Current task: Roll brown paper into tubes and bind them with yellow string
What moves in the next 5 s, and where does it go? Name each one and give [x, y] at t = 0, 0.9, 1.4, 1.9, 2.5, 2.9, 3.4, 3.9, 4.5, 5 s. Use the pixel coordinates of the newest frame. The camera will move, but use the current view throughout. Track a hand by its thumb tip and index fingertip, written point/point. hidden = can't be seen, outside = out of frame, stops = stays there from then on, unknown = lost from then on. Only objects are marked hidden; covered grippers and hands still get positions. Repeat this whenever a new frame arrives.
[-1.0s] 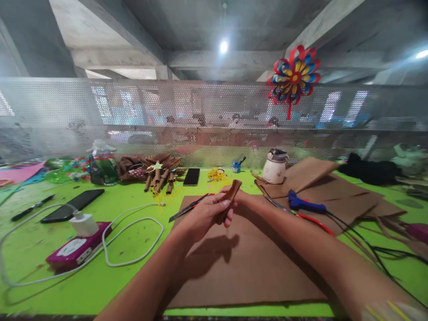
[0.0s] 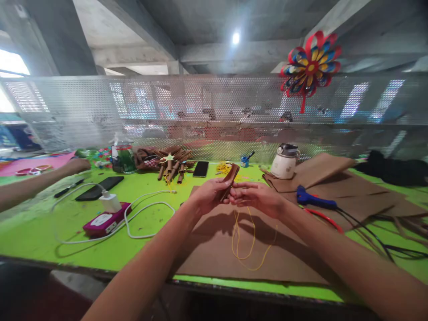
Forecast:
brown paper tube: [229, 182] [233, 191] [242, 196] [247, 202] [248, 201] [242, 194] [234, 188] [231, 187] [226, 189] [242, 196]
yellow string: [245, 254] [246, 260] [252, 258] [253, 261] [253, 262] [250, 259] [244, 256] [243, 254] [228, 246] [247, 235]
left hand: [232, 184]/[236, 188] [241, 196]/[241, 196] [248, 200]/[247, 209] [249, 201]/[249, 217] [250, 203]/[254, 213] [244, 195]/[251, 200] [237, 189]/[240, 189] [234, 187]/[238, 188] [230, 189]/[234, 189] [248, 200]/[251, 202]
right hand: [240, 192]/[231, 189] [239, 240]/[240, 249] [248, 199]/[248, 204] [256, 188]/[261, 192] [256, 185]/[261, 191] [258, 184]/[259, 189] [243, 209]/[240, 207] [241, 215]/[236, 213] [230, 246]/[234, 245] [254, 196]/[246, 190]

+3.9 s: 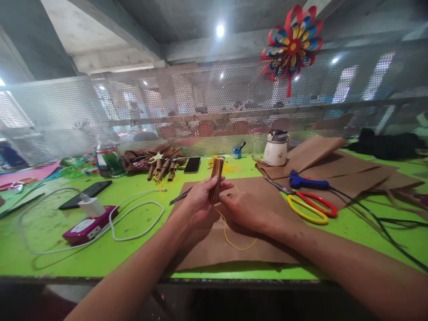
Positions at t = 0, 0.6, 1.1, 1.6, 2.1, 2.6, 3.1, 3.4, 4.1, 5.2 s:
brown paper tube: [217, 178] [212, 181] [228, 186] [207, 175] [205, 177] [202, 177] [205, 172] [204, 170] [216, 181] [220, 184]
yellow string: [233, 245] [216, 238] [236, 225] [219, 225] [213, 225] [209, 223] [213, 217] [211, 214] [217, 224] [216, 227]
blue hot glue gun: [306, 183] [306, 183] [306, 183] [306, 183] [306, 183] [306, 183] [306, 183] [306, 183] hidden [256, 170]
left hand: [219, 178]/[225, 178] [216, 180]/[221, 180] [234, 189]/[238, 191] [211, 178]/[215, 174] [209, 180]/[213, 174] [206, 179]/[209, 174] [209, 178]/[211, 172] [209, 178]/[212, 173] [220, 189]/[222, 185] [224, 191]/[226, 188]
right hand: [230, 206]/[226, 205] [218, 238]/[223, 237] [242, 185]/[234, 180] [245, 184]/[239, 186] [220, 268]/[222, 269] outside [235, 182]/[234, 190] [230, 202]/[232, 206] unknown

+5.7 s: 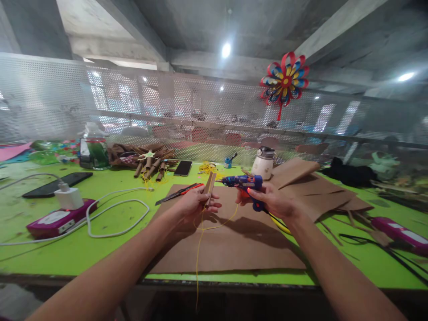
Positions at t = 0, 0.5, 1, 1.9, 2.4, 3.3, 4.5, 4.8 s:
left hand: [212, 196]/[215, 191] [215, 197]/[218, 194] [216, 197]/[218, 197] stops
right hand: [248, 192]/[239, 192] [244, 190]/[239, 196] [243, 193]/[240, 201] [246, 187]/[243, 194] [248, 184]/[249, 193] [246, 188]/[242, 194] [248, 183]/[248, 193] [247, 183]/[247, 193]

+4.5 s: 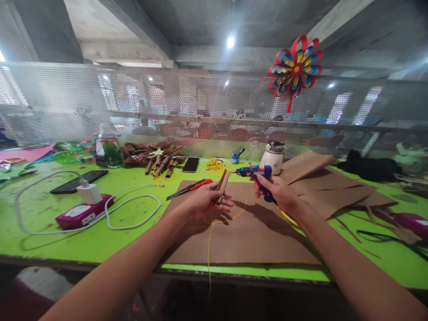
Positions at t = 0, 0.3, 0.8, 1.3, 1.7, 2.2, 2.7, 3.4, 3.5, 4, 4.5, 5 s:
blue hot glue gun: [259, 175] [259, 175] [257, 179] [258, 177] [260, 175] [260, 176] [260, 175] [254, 181] [254, 181] [255, 180] [253, 183] [268, 172]
right hand: [257, 177]/[258, 187] [257, 177]/[257, 187] [255, 182]/[250, 188] [255, 179]/[254, 187] [258, 177]/[256, 185] [259, 178]/[254, 183] [260, 177]/[255, 183] [255, 182]/[248, 188] [255, 182]/[247, 189] [255, 181]/[249, 188] [254, 185]/[248, 192] [263, 173]/[263, 179]

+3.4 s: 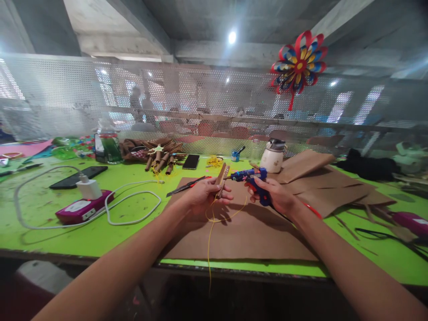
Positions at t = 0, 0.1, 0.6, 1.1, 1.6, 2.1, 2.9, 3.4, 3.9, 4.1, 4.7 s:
brown paper tube: [221, 179] [221, 178] [220, 179] [221, 179] [224, 182] [220, 182] [227, 184] [235, 190] [233, 192] stops
blue hot glue gun: [255, 178] [255, 178] [255, 177] [254, 181] [268, 170] [253, 183] [262, 185] [271, 188] stops
left hand: [223, 187]/[228, 184] [223, 187]/[228, 184] [223, 186]/[227, 186] [223, 186]/[227, 186] [225, 189]/[230, 189] [224, 189]/[226, 190] [232, 194]/[238, 189] [235, 203]/[241, 201] [232, 202]/[235, 200] [235, 193]/[235, 201] [235, 193]/[233, 197]
right hand: [255, 180]/[248, 186] [255, 180]/[248, 186] [256, 178]/[249, 185] [254, 182]/[248, 189] [263, 171]/[263, 177] [255, 190]/[255, 188] [241, 177]/[237, 175] [230, 184]/[235, 172] [232, 185]/[233, 176] [231, 185]/[233, 176] [232, 184]/[231, 180]

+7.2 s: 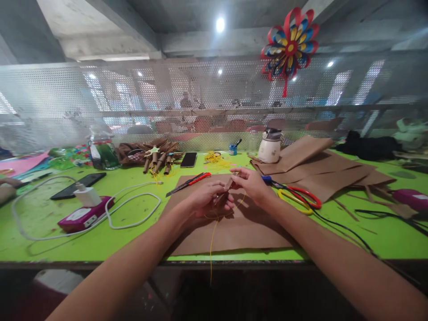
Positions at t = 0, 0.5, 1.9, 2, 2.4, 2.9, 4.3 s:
brown paper tube: [225, 191] [226, 198] [207, 175] [206, 176] [209, 179] [212, 181] [214, 183]
yellow string: [216, 223] [218, 222] [209, 218] [210, 218] [213, 218] stops
blue hot glue gun: [268, 179] [268, 179] [255, 163] [256, 161] [241, 177] stops
left hand: [229, 190]/[230, 192] [229, 189]/[235, 193] [208, 176]/[212, 177] [208, 176]/[212, 177] [211, 179]/[216, 182] [216, 181]/[220, 182] [216, 182]/[220, 183]
right hand: [230, 177]/[229, 171] [230, 178]/[227, 172] [250, 171]/[252, 171] [249, 170]/[249, 171] [239, 185]/[242, 193] [237, 185]/[245, 193] [239, 184]/[250, 193]

